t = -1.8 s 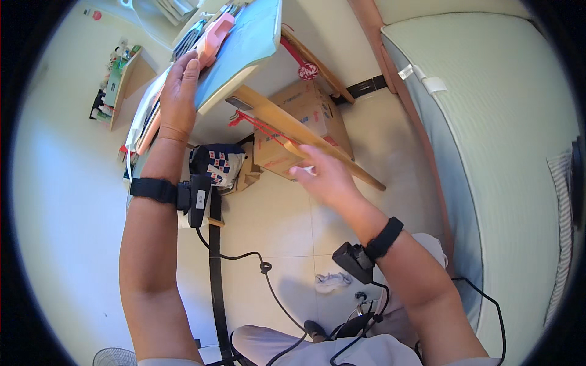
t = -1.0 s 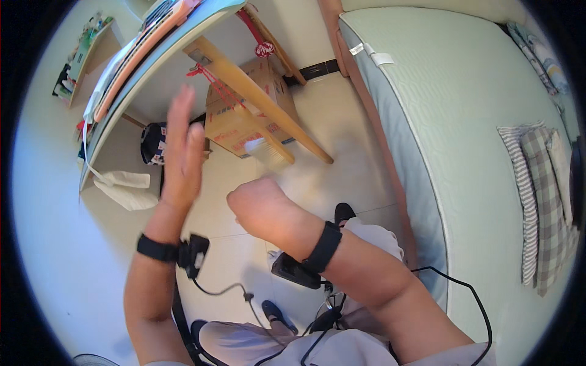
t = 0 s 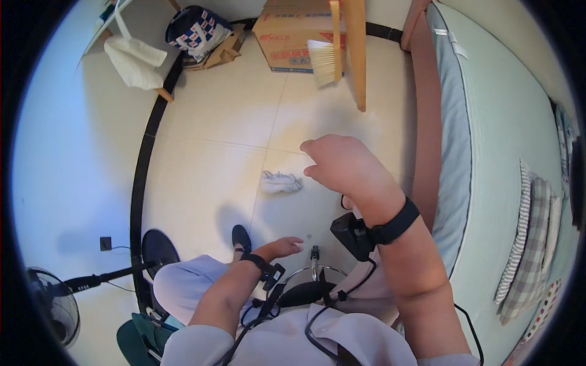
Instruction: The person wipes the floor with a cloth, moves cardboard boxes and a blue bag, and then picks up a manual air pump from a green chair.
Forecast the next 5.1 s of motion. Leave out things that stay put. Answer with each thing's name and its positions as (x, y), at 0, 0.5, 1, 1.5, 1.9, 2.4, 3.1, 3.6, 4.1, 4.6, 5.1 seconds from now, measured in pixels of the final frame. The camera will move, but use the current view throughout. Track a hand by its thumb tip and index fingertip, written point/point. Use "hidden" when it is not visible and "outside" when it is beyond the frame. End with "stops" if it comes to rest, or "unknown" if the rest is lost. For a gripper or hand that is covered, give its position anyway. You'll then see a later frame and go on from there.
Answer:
white-grey cleaning cloth: (281, 183) (281, 183) (281, 183) (281, 183) (281, 183) (281, 183) (288, 184) (214, 181) (270, 143) (294, 215) (394, 140)
left hand: (302, 247)/(302, 241) (305, 267)/(306, 261) (316, 254)/(318, 248) (251, 270)/(260, 251) (218, 221)/(230, 231) (257, 200)/(257, 203) (282, 193)/(288, 180) (220, 191)/(211, 185) (263, 155)/(265, 145) (301, 225)/(303, 214) (241, 180)/(232, 171)
right hand: (312, 169)/(312, 151) (305, 211)/(302, 189) (312, 228)/(310, 207) (318, 262)/(325, 256) (303, 276)/(292, 267) (316, 232)/(310, 222) (336, 267)/(326, 245) (333, 249)/(326, 233) (330, 230)/(327, 216) (299, 222)/(290, 201) (388, 138)/(396, 130)

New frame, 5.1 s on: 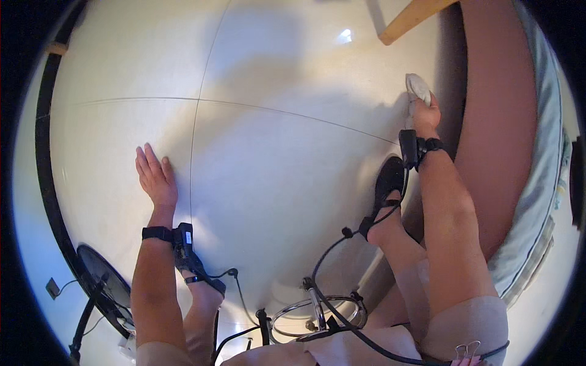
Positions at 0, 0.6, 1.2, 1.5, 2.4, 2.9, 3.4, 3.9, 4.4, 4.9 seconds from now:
white-grey cleaning cloth: (417, 93) (269, 150) (192, 157) (160, 79) (165, 95) (165, 96) (174, 104) (188, 147) (376, 10) (278, 74)
left hand: (163, 157)/(146, 144) (158, 165)/(139, 151) (171, 163)/(153, 149) stops
right hand: (413, 89)/(425, 82) (293, 161)/(288, 137) (213, 150)/(191, 131) (174, 80)/(166, 70) (178, 95)/(170, 86) (176, 91)/(172, 83) (183, 98)/(179, 88) (200, 150)/(187, 142) (374, 3)/outside (296, 96)/(289, 73)

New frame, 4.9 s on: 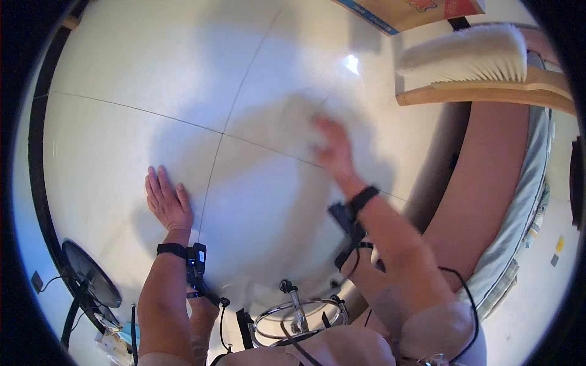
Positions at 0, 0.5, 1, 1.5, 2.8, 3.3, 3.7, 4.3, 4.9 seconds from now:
white-grey cleaning cloth: (304, 117) (388, 63) (358, 91) (369, 68) (308, 54) (233, 206) (199, 199) (188, 190) (172, 120)
left hand: (178, 183)/(158, 166) (183, 184)/(165, 166) (183, 182)/(164, 165) (185, 184)/(166, 166) (187, 182)/(168, 163) (180, 183)/(168, 164) (185, 194)/(167, 174) (176, 205)/(173, 193) (174, 107)/(139, 98)
right hand: (317, 143)/(316, 121) (386, 77)/(397, 71) (359, 111)/(364, 88) (363, 85)/(377, 65) (304, 61)/(309, 39) (244, 209)/(234, 192) (247, 206)/(243, 176) (295, 173)/(303, 146) (294, 176)/(303, 149)

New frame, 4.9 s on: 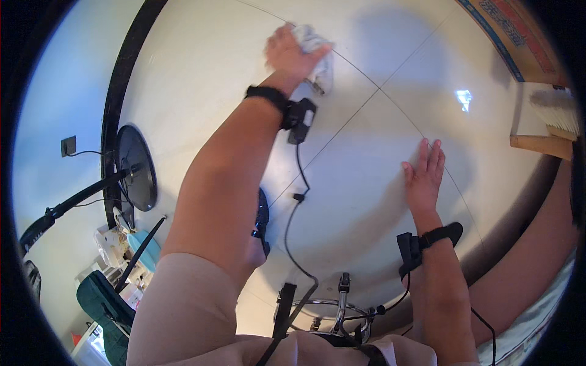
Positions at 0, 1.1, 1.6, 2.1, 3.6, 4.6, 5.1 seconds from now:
white-grey cleaning cloth: (313, 55) (393, 135) (349, 185) hidden hidden hidden hidden
green velvet armchair: (105, 311) (105, 311) (105, 311) (105, 311) (154, 348) (149, 360) (138, 345)
left hand: (321, 44)/(286, 21) (397, 159)/(409, 151) (391, 247)/(403, 227) unknown
right hand: (408, 161)/(428, 139) (429, 171)/(431, 153) (515, 221)/(517, 197) unknown

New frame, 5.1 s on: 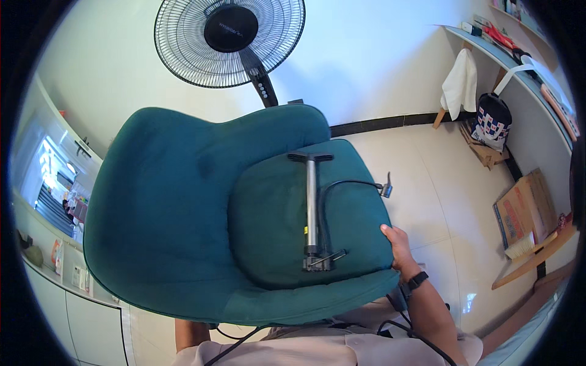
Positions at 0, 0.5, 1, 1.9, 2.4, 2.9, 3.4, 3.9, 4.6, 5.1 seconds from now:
green velvet armchair: (238, 215) (248, 188) (279, 141) (328, 116) (329, 127) (333, 128) (338, 126) (333, 114) (327, 97) (325, 94)
silver and black hand air pump: (312, 210) (312, 210) (312, 210) (312, 210) (312, 210) (312, 210) (312, 210) (312, 210) (312, 210) (400, 106)
right hand: (383, 226)/(378, 228) (403, 241)/(397, 241) (396, 271)/(389, 265) (391, 254)/(390, 250) (396, 245)/(398, 244) (406, 247)/(417, 240) (419, 236)/(405, 229) (407, 209)/(416, 206) (422, 147)/(423, 149) (417, 121)/(429, 130)

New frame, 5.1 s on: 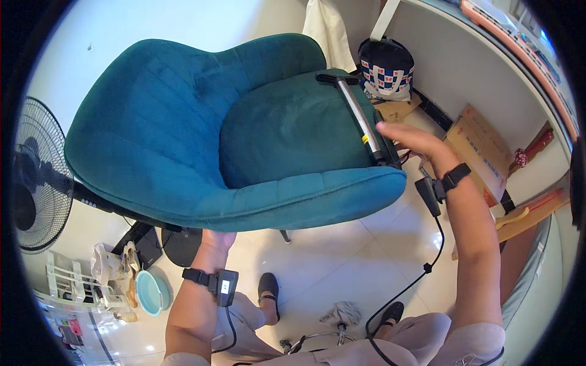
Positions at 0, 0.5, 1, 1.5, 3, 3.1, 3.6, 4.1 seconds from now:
green velvet armchair: (233, 137) (240, 132) (250, 120) (250, 120) (236, 130) (231, 133) (226, 131) (257, 136)
silver and black hand air pump: (360, 119) (425, 116) (453, 231) (465, 204) hidden hidden (479, 149) (479, 149)
left hand: (213, 196)/(228, 189) (216, 188)/(228, 181) (179, 190)/(177, 187) (332, 209)/(351, 145) (361, 192)/(364, 160) (361, 189)/(362, 157) (354, 185)/(347, 163) (201, 76)/(188, 38)
right hand: (378, 128)/(379, 128) (422, 149)/(426, 146) (429, 255)/(434, 248) (442, 227)/(446, 223) unknown

